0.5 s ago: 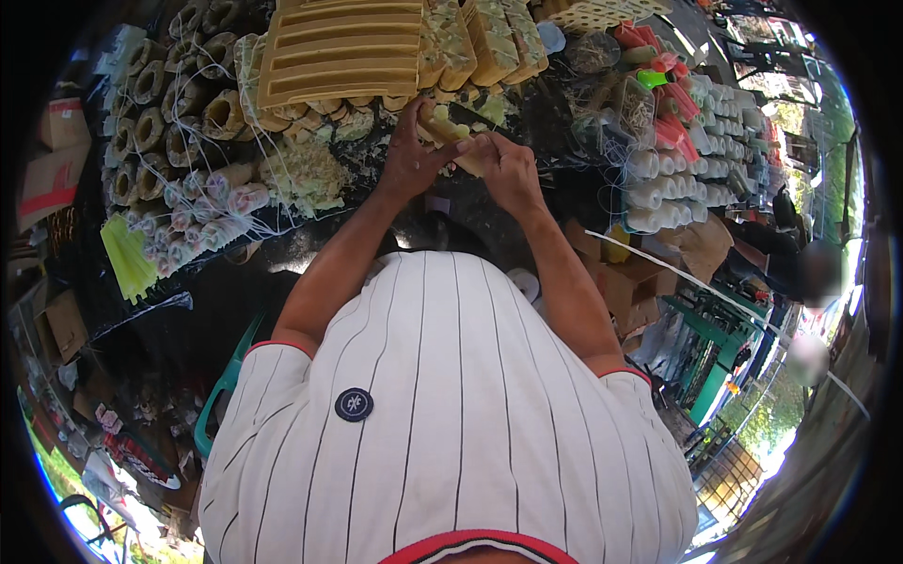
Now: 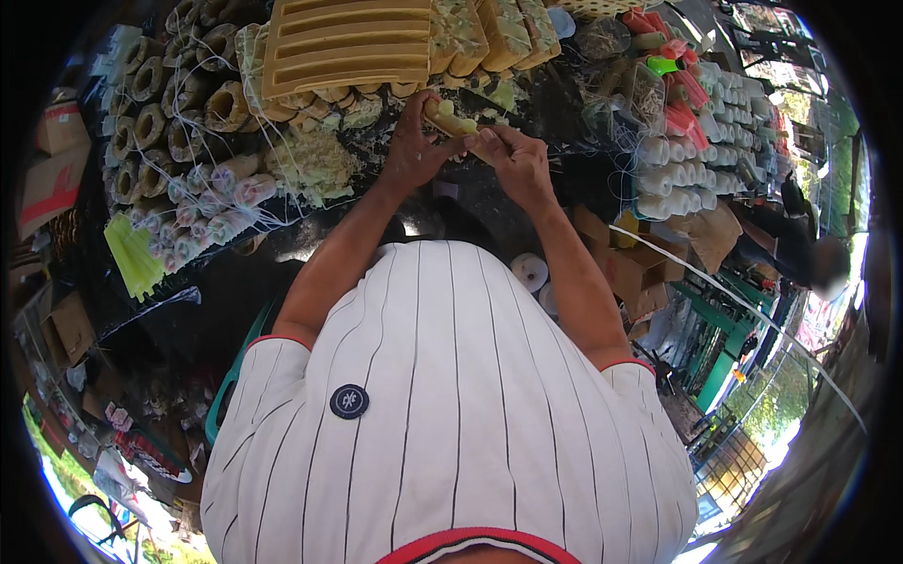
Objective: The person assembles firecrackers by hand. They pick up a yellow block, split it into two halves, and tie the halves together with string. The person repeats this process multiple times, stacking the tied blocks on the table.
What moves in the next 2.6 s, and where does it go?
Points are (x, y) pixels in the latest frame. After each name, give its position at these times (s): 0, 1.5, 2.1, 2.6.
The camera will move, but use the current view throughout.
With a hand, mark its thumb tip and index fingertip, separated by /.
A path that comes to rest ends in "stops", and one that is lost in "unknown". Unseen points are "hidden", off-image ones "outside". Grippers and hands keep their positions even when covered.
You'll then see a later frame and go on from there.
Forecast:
right hand: (483, 134)/(480, 134) (534, 74)/(525, 87) (505, 138)/(503, 133) (492, 116)/(493, 129)

